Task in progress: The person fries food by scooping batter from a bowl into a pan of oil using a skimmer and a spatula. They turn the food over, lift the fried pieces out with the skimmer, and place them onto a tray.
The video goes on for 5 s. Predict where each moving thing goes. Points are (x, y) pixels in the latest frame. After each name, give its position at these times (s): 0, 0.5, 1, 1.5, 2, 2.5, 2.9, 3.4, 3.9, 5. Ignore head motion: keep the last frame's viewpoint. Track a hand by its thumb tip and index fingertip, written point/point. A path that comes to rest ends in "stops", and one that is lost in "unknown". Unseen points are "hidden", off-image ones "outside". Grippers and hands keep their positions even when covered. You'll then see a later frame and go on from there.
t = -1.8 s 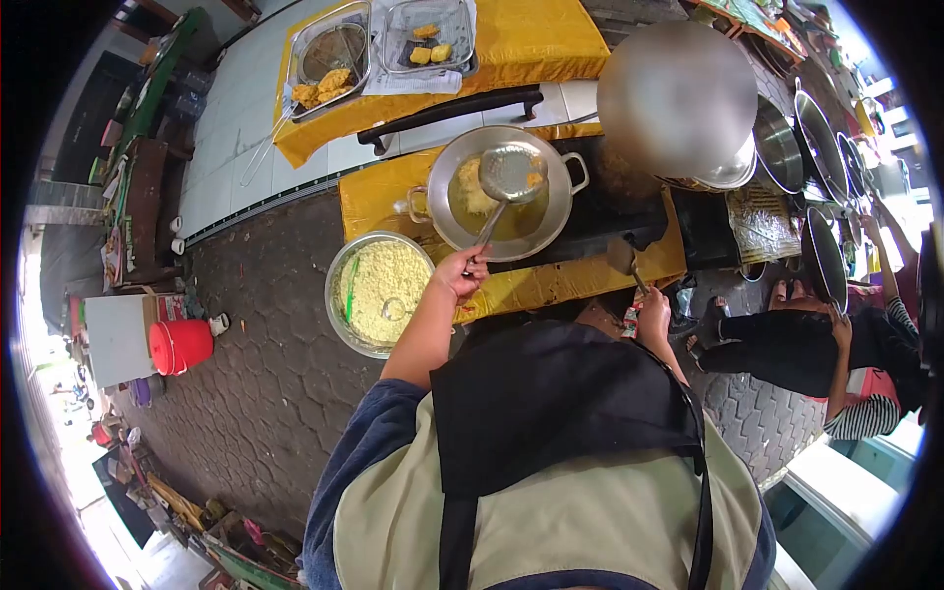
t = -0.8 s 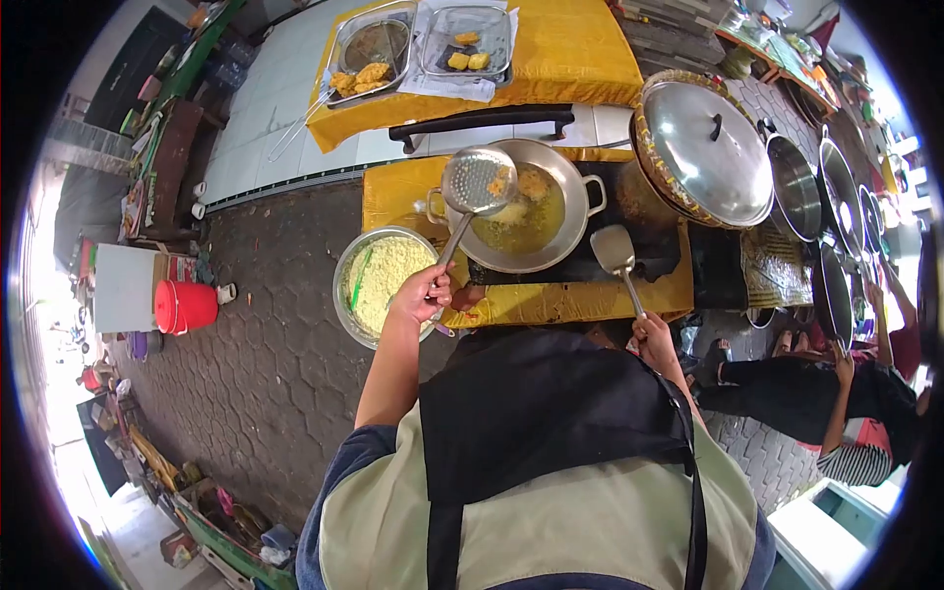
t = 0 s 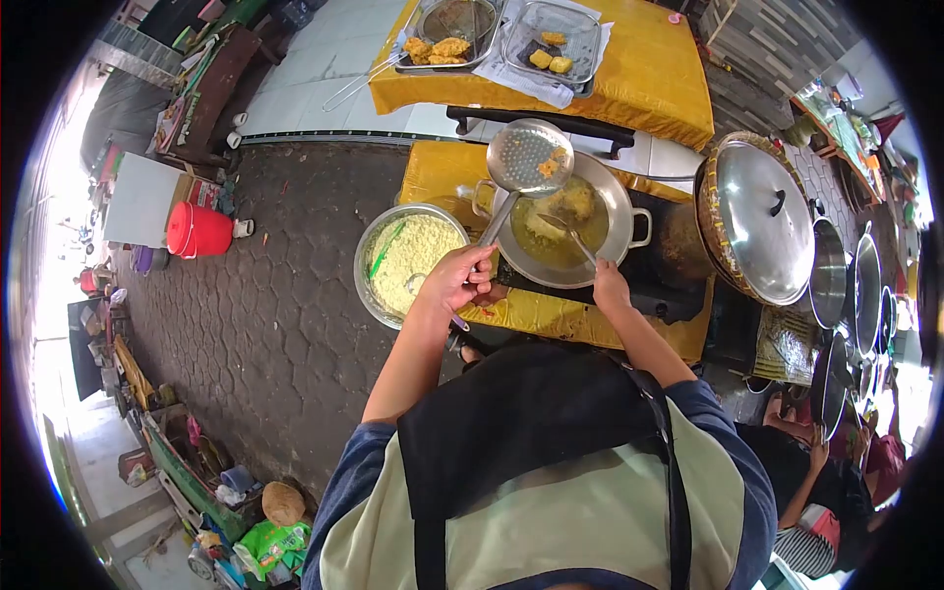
round metal skimmer: (524, 167) (522, 147) (522, 144) (525, 148) (521, 198) (525, 201) (566, 222) (582, 224) (567, 205) (541, 173)
metal spatula: (563, 226) (582, 213) (568, 208) (558, 192) (597, 187) (624, 208) (633, 216) (636, 224) (646, 210) (583, 233)
small fried batter scrap: (550, 164) (548, 143) (547, 140) (551, 142) (538, 203) (541, 205) (580, 229) (594, 234) (585, 210) (566, 173)
left hand: (489, 249)/(499, 249) (490, 232)/(499, 231) (488, 231)/(497, 229) (493, 230)/(502, 230) (502, 257)/(498, 262) (503, 261)/(497, 267) (543, 268)/(539, 273) (559, 264)/(554, 270) (538, 254)/(534, 256) (502, 244)/(497, 250)
right hand: (601, 280)/(603, 266) (593, 243)/(598, 238) (582, 241)/(580, 243) (580, 229)/(579, 234) (624, 248)/(625, 237) (637, 254)/(641, 246) (646, 265)/(652, 257) (653, 282)/(659, 272) (654, 274)/(661, 264) (601, 270)/(606, 260)

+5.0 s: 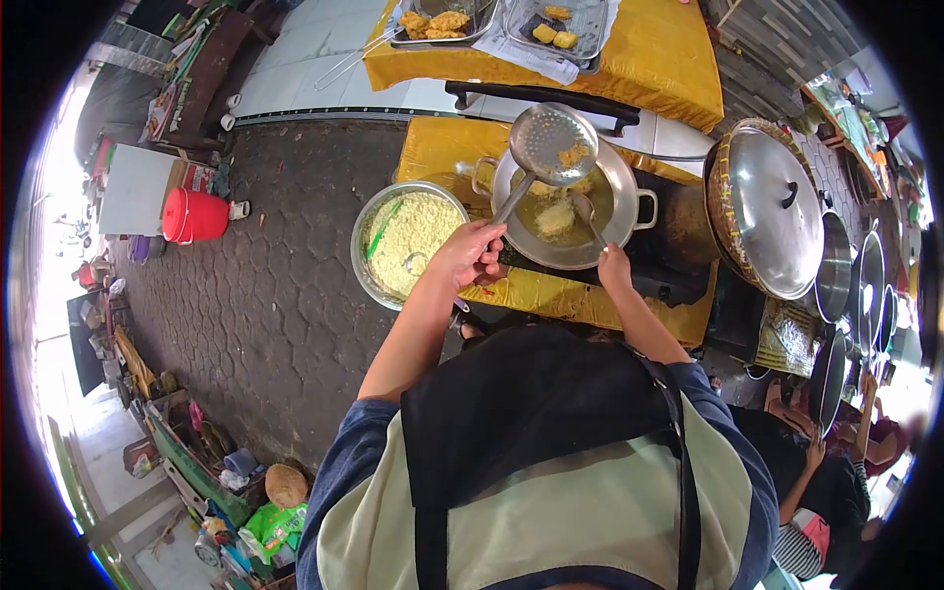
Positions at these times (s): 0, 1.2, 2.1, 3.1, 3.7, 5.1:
round metal skimmer: (546, 153) (536, 143) (535, 161) (539, 165) (537, 181) outside
metal spatula: (587, 214) (594, 218) (609, 199) (609, 206) (607, 176) (601, 208)
small fried batter scrap: (572, 153) (562, 143) (561, 162) (563, 167) (558, 186) hidden
left hand: (504, 228)/(498, 234) (493, 222)/(499, 225) (496, 234)/(500, 238) (503, 241)/(499, 247) (499, 241)/(494, 244) (380, 70)/(371, 51)
right hand: (606, 252)/(611, 242) (605, 247)/(603, 247) (631, 233)/(628, 237) (633, 251)/(637, 243) (625, 244)/(633, 229) (608, 275)/(618, 268)

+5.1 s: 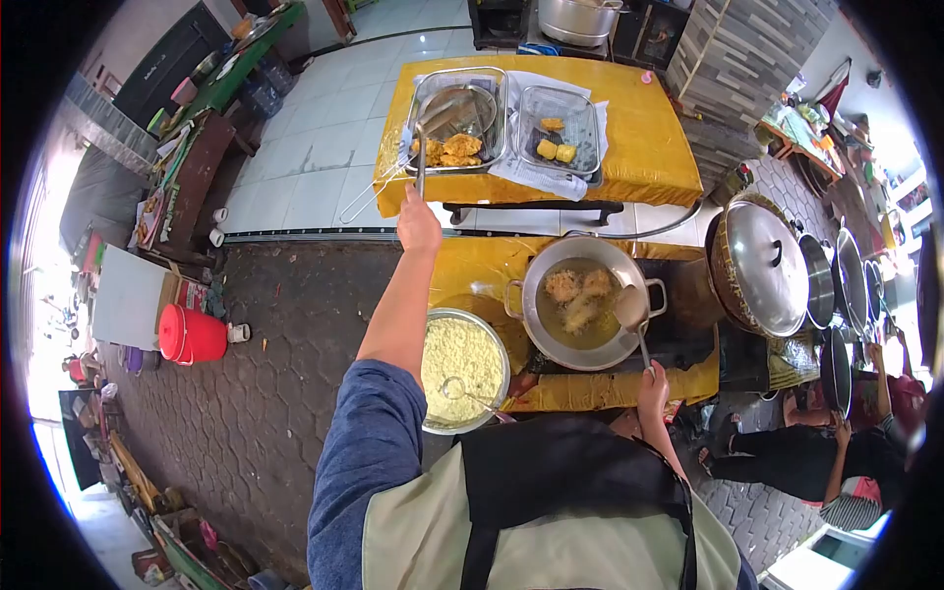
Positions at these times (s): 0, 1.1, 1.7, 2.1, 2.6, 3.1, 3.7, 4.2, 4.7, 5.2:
round metal skimmer: (438, 118) (536, 295) (572, 333) (577, 318) (576, 297) (577, 279) (581, 273) (584, 263) (563, 315) (581, 307)
metal spatula: (633, 314) (619, 331) (633, 282) (631, 283) (650, 292) (650, 317) (624, 316) (605, 298) (622, 295) (614, 300)
round golden fritter: (562, 285) (562, 285) (562, 285) (562, 285) (574, 280) (575, 259) (575, 247) (577, 234) (561, 296) (577, 293)
left hand: (421, 208)/(408, 187) (520, 361)/(516, 361) (558, 360)/(559, 365) (560, 337)/(561, 341) (561, 330)/(561, 333) (557, 327)/(555, 328) (552, 335)/(550, 338) (554, 328)/(551, 333) (547, 353)/(545, 355) (569, 336)/(569, 339)
right hand: (650, 369)/(655, 360) (643, 365)/(642, 362) (645, 317)/(648, 309) (650, 321)/(652, 311) (670, 339)/(672, 328) (669, 349)/(670, 343) (640, 341)/(639, 336) (622, 327)/(620, 324) (641, 334)/(638, 328) (639, 349)/(639, 339)

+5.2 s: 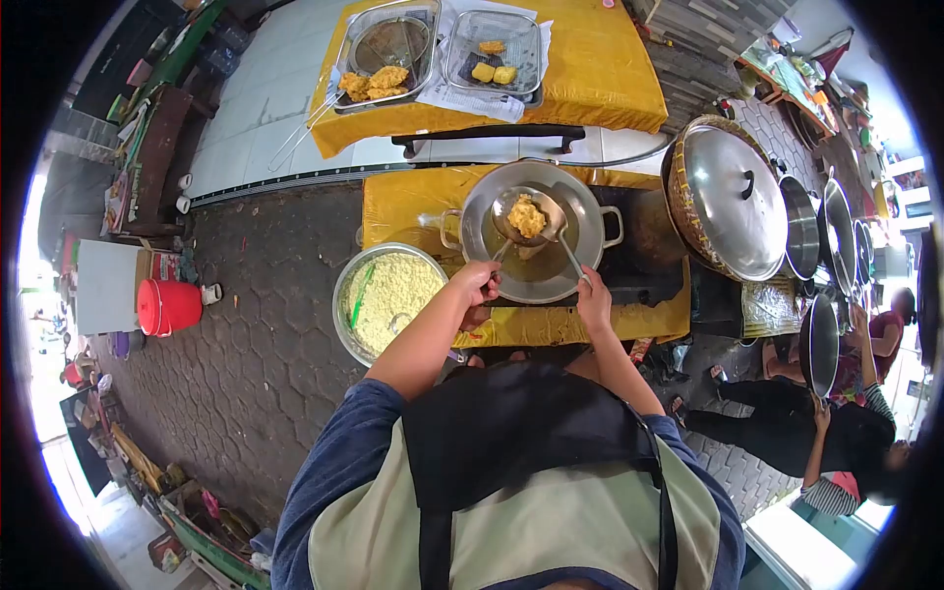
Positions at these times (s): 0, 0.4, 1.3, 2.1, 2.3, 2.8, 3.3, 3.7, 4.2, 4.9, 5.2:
round metal skimmer: (512, 235) (506, 217) (501, 187) (473, 241) (481, 259) (495, 259) (504, 275) (515, 279) (497, 245) (480, 226) (482, 215)
metal spatula: (555, 227) (593, 217) (558, 258) (534, 224) (531, 219) (531, 208) (536, 210) (536, 210) (540, 207) (558, 213) (577, 224)
round golden fritter: (519, 221) (515, 200) (513, 163) (483, 219) (490, 241) (501, 243) (509, 259) (519, 262) (501, 230) (487, 206) (491, 190)
round golden fritter: (529, 217) (528, 199) (531, 163) (498, 220) (503, 240) (512, 241) (520, 256) (528, 257) (510, 226) (501, 205) (505, 190)
oblong battered fried slice: (535, 236) (535, 236) (550, 247) (534, 200) (531, 192) (527, 180) (526, 186) (519, 188) (518, 182) (541, 187) (553, 210)
oblong battered fried slice: hidden hidden (541, 237) (524, 192) (520, 185) (517, 177) (518, 183) (513, 185) (513, 181) hidden hidden
left hand: (500, 267)/(500, 269) (481, 267)/(478, 271) (462, 264)/(461, 268) (452, 299)/(449, 306) (461, 310)/(458, 315) (483, 300)/(480, 306) (492, 312)/(493, 314) (508, 307)/(500, 312) (497, 282)/(492, 285) (467, 281)/(463, 283) (461, 275)/(457, 278)
right hand: (584, 281)/(584, 270) (607, 285)/(612, 272) (577, 284)/(577, 280) (553, 255)/(552, 251) (553, 250)/(551, 245) (560, 239)/(557, 236) (571, 222)/(567, 223) (570, 218)/(568, 219) (577, 215)/(573, 217) (591, 227)/(585, 230) (599, 246)/(599, 242)

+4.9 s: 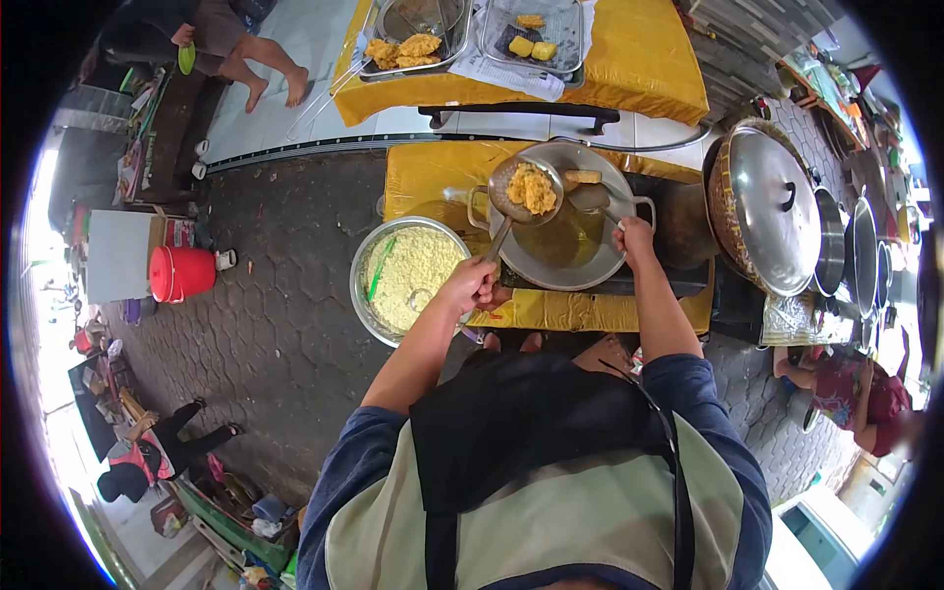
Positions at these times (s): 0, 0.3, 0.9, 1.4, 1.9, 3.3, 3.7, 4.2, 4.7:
round metal skimmer: (513, 209) (518, 199) (523, 214) (527, 200) (524, 186) (511, 243) (524, 225) (522, 208) (525, 197)
metal spatula: (593, 201) (612, 213) (605, 255) (583, 251) (554, 231) (554, 176) (571, 184) (609, 206) (569, 250)
round golden fritter: (522, 189) (529, 174) (538, 188) (542, 172) (539, 156) (521, 222) (534, 205) (533, 184) (538, 168)
round golden fritter: (537, 189) (545, 175) (554, 192) (559, 177) (558, 160) (535, 223) (548, 207) (549, 185) (556, 169)
oblong battered fried slice: (583, 176) (594, 202) (594, 202) (594, 202) (594, 202) (583, 201) hidden hidden hidden
left hand: (495, 266)/(491, 268) (491, 262)/(487, 264) (490, 276)/(485, 278) (481, 279)/(476, 282) (477, 273)/(473, 276) (487, 292)/(483, 296) (503, 272)/(500, 273) (498, 266)/(495, 268) (489, 277)/(487, 274)
right hand: (626, 218)/(619, 221) (632, 239)/(632, 235) (630, 288)/(633, 280) (604, 277)/(603, 274) (585, 269)/(584, 265) (595, 227)/(590, 221) (631, 240)/(631, 227) (643, 264)/(646, 251) (600, 284)/(600, 279)

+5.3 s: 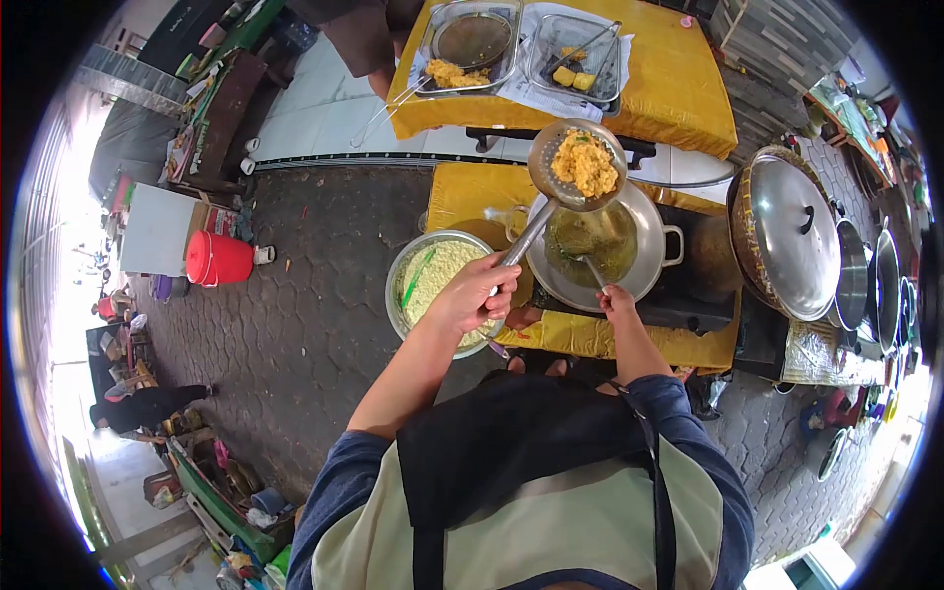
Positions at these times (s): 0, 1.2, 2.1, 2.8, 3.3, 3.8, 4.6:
round metal skimmer: (559, 192) (539, 260) (557, 224) (561, 191) (552, 240) (557, 258) (543, 267)
metal spatula: (578, 249) (582, 206) (587, 178) (634, 238) (650, 243) (627, 249) (646, 264)
round golden fritter: (572, 164) (546, 241) (563, 211) (570, 168) (562, 220) (572, 244) (558, 256)
round golden fritter: (590, 165) (559, 242) (573, 209) (587, 169) (577, 225) (585, 251) (571, 262)
oblong battered fried slice: hidden hidden (607, 215) (612, 230) (613, 242) stops
left hand: (518, 269)/(511, 273) (522, 303)/(515, 307) (546, 261)/(541, 264) (527, 262)/(528, 260) (523, 293)/(516, 297) (526, 303)/(525, 305) (512, 307)/(511, 309)
right hand: (606, 286)/(606, 283) (613, 252)/(610, 247) (637, 222)/(634, 212) (659, 277)/(662, 271) (664, 313)/(675, 301) (639, 317)/(650, 302) (626, 331)/(632, 334)

